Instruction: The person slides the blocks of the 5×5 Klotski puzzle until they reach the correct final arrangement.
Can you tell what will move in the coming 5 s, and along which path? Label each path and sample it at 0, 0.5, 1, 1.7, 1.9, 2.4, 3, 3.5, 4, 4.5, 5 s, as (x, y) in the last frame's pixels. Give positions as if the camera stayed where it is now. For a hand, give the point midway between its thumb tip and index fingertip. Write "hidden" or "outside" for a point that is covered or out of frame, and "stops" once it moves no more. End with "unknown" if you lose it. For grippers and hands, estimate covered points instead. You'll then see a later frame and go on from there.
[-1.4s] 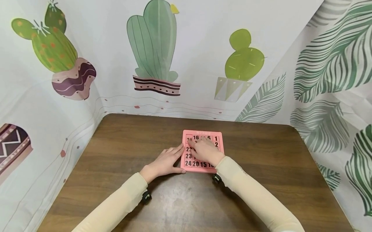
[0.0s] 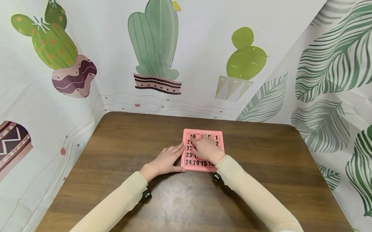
right hand: (191, 143) (194, 142) (199, 142) (202, 141) (203, 141) (197, 141) (210, 142) (207, 142) (204, 141) (216, 143) (213, 143)

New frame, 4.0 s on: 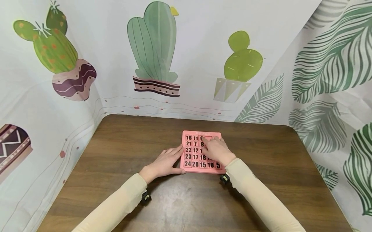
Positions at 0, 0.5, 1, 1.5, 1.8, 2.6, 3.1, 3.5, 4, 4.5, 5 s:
right hand: (203, 143) (215, 144) (212, 144) (208, 144) (213, 147) (216, 150) (215, 146) (218, 155) (218, 159) (218, 156) (217, 152)

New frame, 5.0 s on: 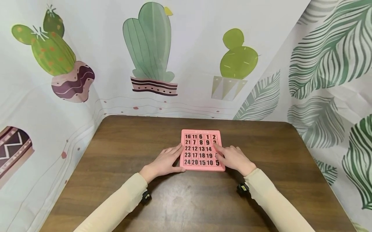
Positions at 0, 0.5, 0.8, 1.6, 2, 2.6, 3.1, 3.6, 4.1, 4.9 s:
pink tile 5: (217, 163) (217, 163) (217, 163) (217, 159) (217, 157) stops
right hand: (216, 150) (216, 153) (218, 162) (218, 166) (218, 164) (218, 162) (209, 162) (189, 170) (189, 171) (195, 171)

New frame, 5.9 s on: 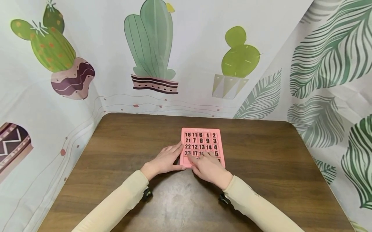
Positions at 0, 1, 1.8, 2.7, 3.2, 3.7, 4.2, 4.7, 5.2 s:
right hand: (190, 162) (188, 165) (188, 158) (188, 148) (188, 147) (190, 152) (189, 144) (188, 141) (189, 139)

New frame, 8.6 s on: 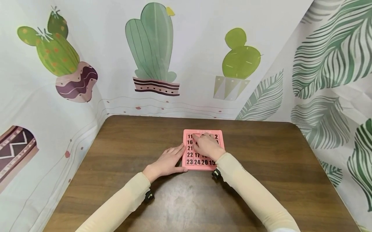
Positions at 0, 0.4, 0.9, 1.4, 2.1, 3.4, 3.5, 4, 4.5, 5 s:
right hand: (193, 139) (195, 139) (202, 142) (198, 140) (216, 141) (215, 148) (218, 150) (219, 147) (217, 142) (221, 156)

